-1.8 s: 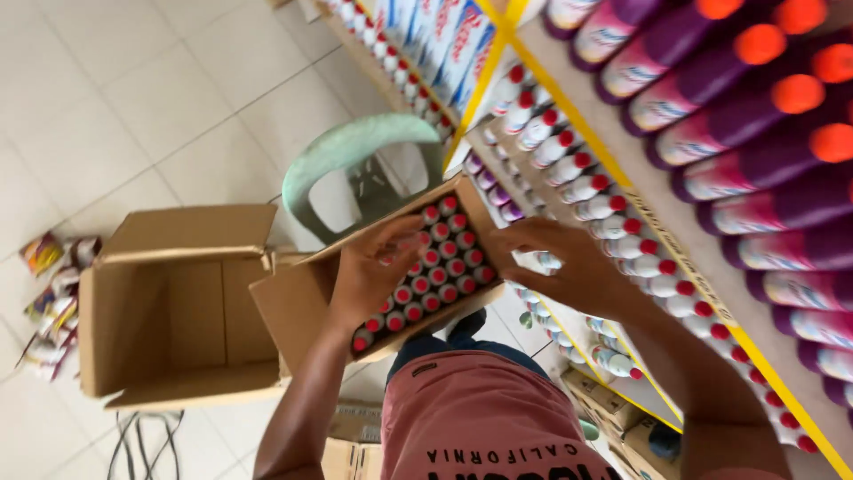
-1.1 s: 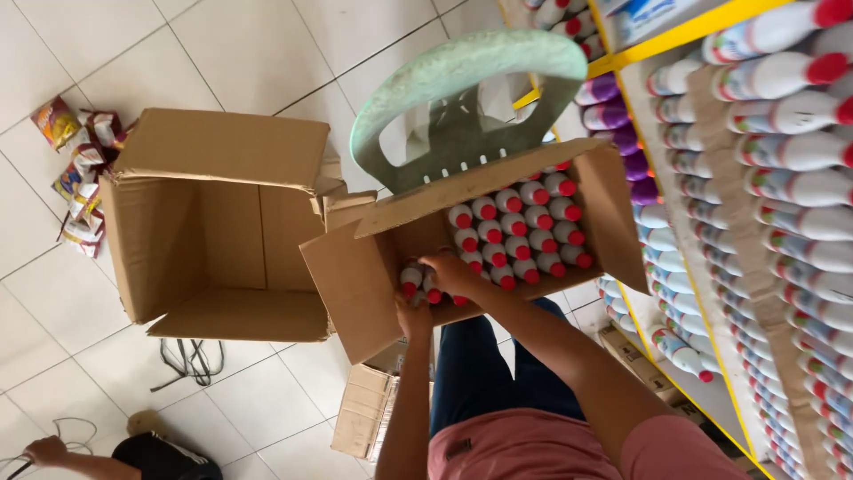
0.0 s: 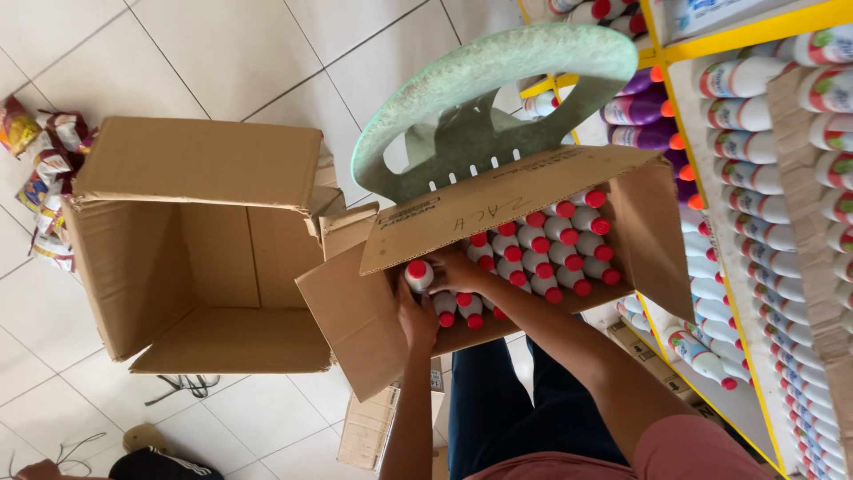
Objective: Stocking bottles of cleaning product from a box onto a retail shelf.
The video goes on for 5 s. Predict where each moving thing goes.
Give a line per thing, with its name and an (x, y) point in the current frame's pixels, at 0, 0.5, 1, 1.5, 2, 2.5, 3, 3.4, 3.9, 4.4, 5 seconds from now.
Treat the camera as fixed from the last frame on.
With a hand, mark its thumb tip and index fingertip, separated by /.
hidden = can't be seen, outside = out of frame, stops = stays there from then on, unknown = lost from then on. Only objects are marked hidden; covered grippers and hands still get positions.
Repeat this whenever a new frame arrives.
white Zonrox bottle with red cap: (418, 275) (474, 308) (611, 360) outside hidden hidden hidden hidden hidden hidden hidden
left hand: (428, 292)/(404, 268) (483, 349)/(464, 301) (628, 438)/(618, 367) outside unknown
right hand: (428, 294)/(414, 258) (491, 338)/(479, 306) (627, 397)/(618, 357) outside unknown

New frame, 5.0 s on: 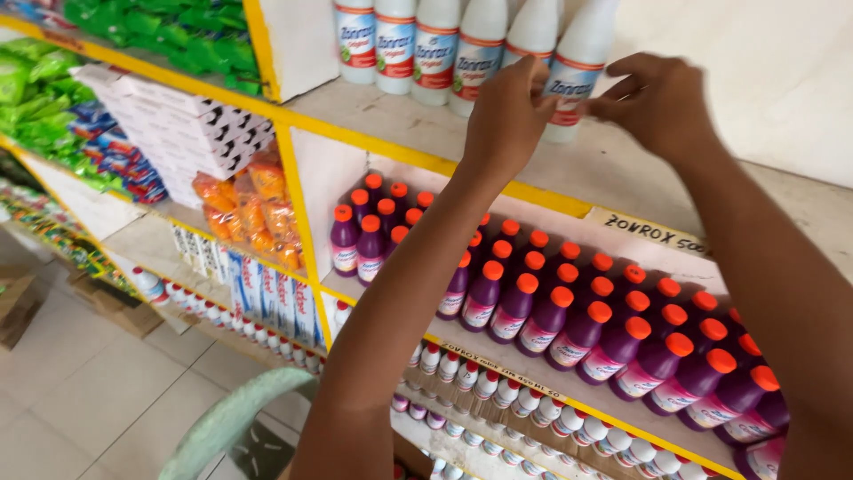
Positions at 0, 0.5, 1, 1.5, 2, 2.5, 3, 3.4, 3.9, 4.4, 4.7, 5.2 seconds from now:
white Zonrox bottle with red cap: (576, 73) hidden hidden hidden hidden hidden hidden hidden (531, 102) stops
white Zonrox bottle with red cap: hidden hidden outside outside outside outside outside (279, 449) (330, 334) (358, 128) (334, 59) (317, 58)
left hand: (558, 98)/(542, 82) (314, 349)/(315, 316) outside outside outside outside outside (297, 479)/(277, 444) (335, 377)/(313, 324) (353, 177)/(337, 123) (334, 99)/(323, 70) (314, 93)/(307, 64)
right hand: (591, 112)/(616, 77) (421, 390)/(403, 345) outside outside outside outside outside outside/(308, 433) (355, 372)/(348, 321) (368, 177)/(374, 143) (340, 97)/(348, 79) (324, 90)/(333, 74)

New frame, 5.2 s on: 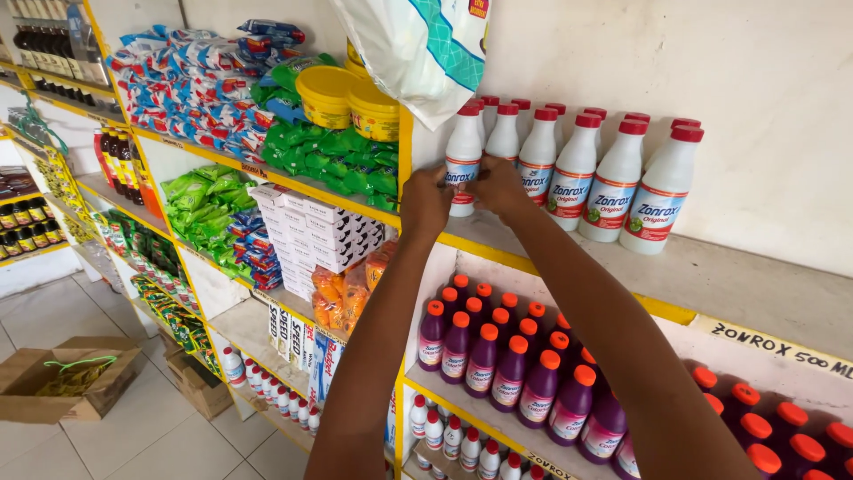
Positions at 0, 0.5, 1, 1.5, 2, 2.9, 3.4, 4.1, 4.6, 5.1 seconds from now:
white Zonrox bottle with red cap: (461, 163) (457, 156) (456, 161) hidden hidden hidden hidden hidden hidden (447, 191)
white Zonrox bottle with red cap: hidden hidden hidden hidden hidden hidden hidden outside outside (429, 460)
left hand: (456, 188)/(454, 166) (448, 193)/(443, 167) (448, 197)/(445, 179) (385, 308)/(384, 282) outside outside outside outside outside (416, 478)/(412, 462)
right hand: (459, 186)/(467, 176) (457, 186)/(471, 178) (460, 188)/(468, 179) (451, 280)/(455, 240) outside outside outside outside outside outside/(438, 454)

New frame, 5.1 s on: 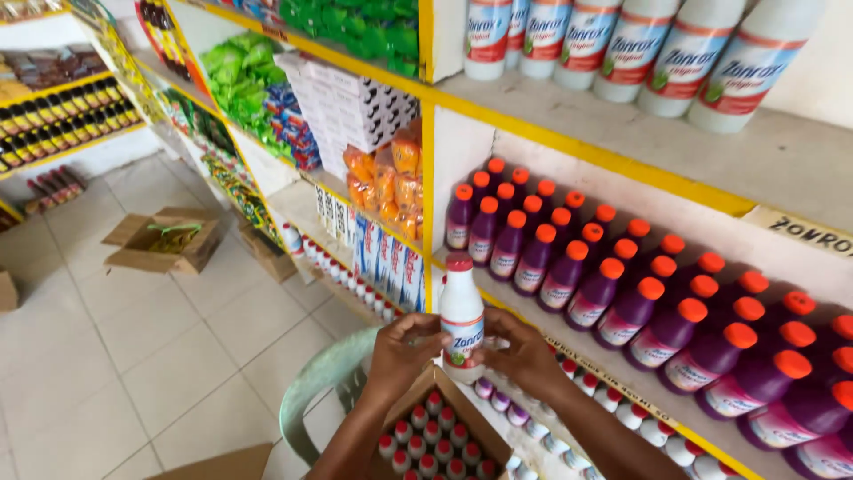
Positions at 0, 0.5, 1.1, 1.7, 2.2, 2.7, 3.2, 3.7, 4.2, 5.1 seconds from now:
white Zonrox bottle with red cap: (461, 323) (561, 109) (531, 3) outside outside (536, 7) hidden hidden hidden hidden
left hand: (447, 337)/(444, 323) (537, 160)/(525, 113) (512, 53)/(512, 17) (512, 59)/(515, 34) (517, 65)/(517, 36) (507, 67)/(506, 40) (422, 321)/(426, 296) (388, 457)/(386, 446) (400, 460)/(394, 445) (398, 455)/(391, 438)
right hand: (473, 359)/(470, 318) (558, 169)/(574, 111) (531, 49)/(556, 18) (533, 49)/(561, 22) (535, 49)/(562, 20) (545, 54)/(573, 21) (467, 324)/(466, 288) (432, 454)/(431, 441) (406, 440)/(397, 429) (392, 439)/(391, 425)

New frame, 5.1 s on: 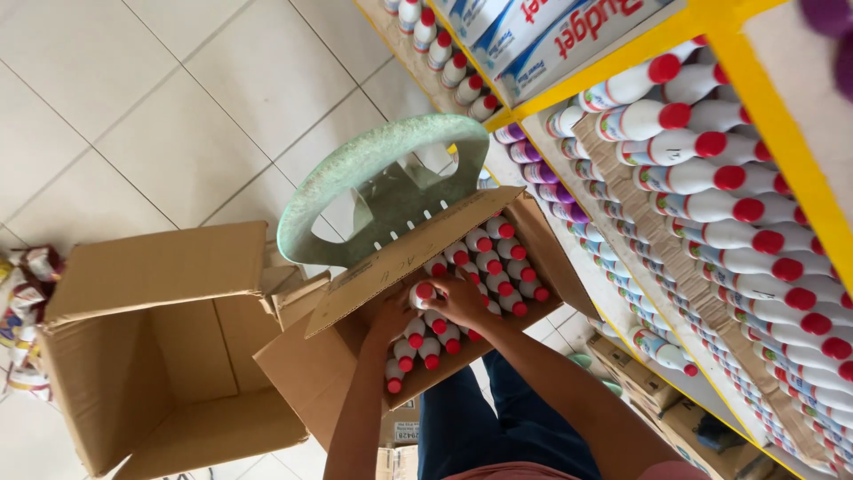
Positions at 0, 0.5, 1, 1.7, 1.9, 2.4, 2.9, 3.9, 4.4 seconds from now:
white Zonrox bottle with red cap: (422, 295) (459, 356) (555, 404) hidden hidden hidden hidden hidden hidden
left hand: (425, 314)/(415, 285) (450, 365)/(446, 329) (532, 408)/(528, 360) unknown
right hand: (422, 305)/(422, 284) (466, 337)/(464, 310) (559, 416)/(560, 356) unknown

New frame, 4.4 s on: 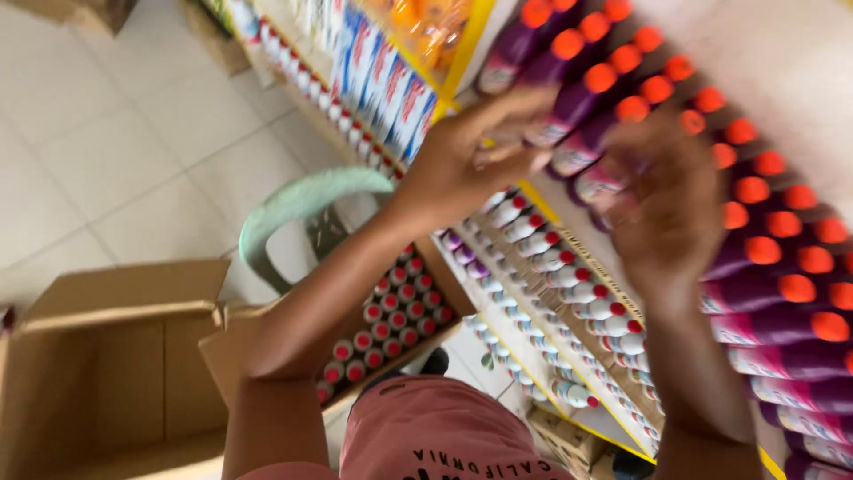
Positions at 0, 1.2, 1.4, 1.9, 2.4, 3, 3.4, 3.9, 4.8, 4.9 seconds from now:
white Zonrox bottle with red cap: hidden (357, 330) (358, 326) (344, 314) (345, 310) (394, 307) (447, 290) (606, 258) outside outside
left hand: (540, 161)/(541, 97) (352, 333)/(345, 316) (347, 323)/(340, 307) (344, 319)/(336, 305) (342, 324)/(336, 307) (385, 320)/(385, 297) (443, 321)/(440, 272) (582, 307)/(585, 239) outside outside
right hand: (590, 202)/(634, 139) (365, 321)/(351, 315) (364, 316)/(350, 314) (351, 320)/(345, 304) (354, 324)/(344, 307) (405, 327)/(396, 312) (456, 314)/(447, 296) (602, 302)/(602, 262) outside outside

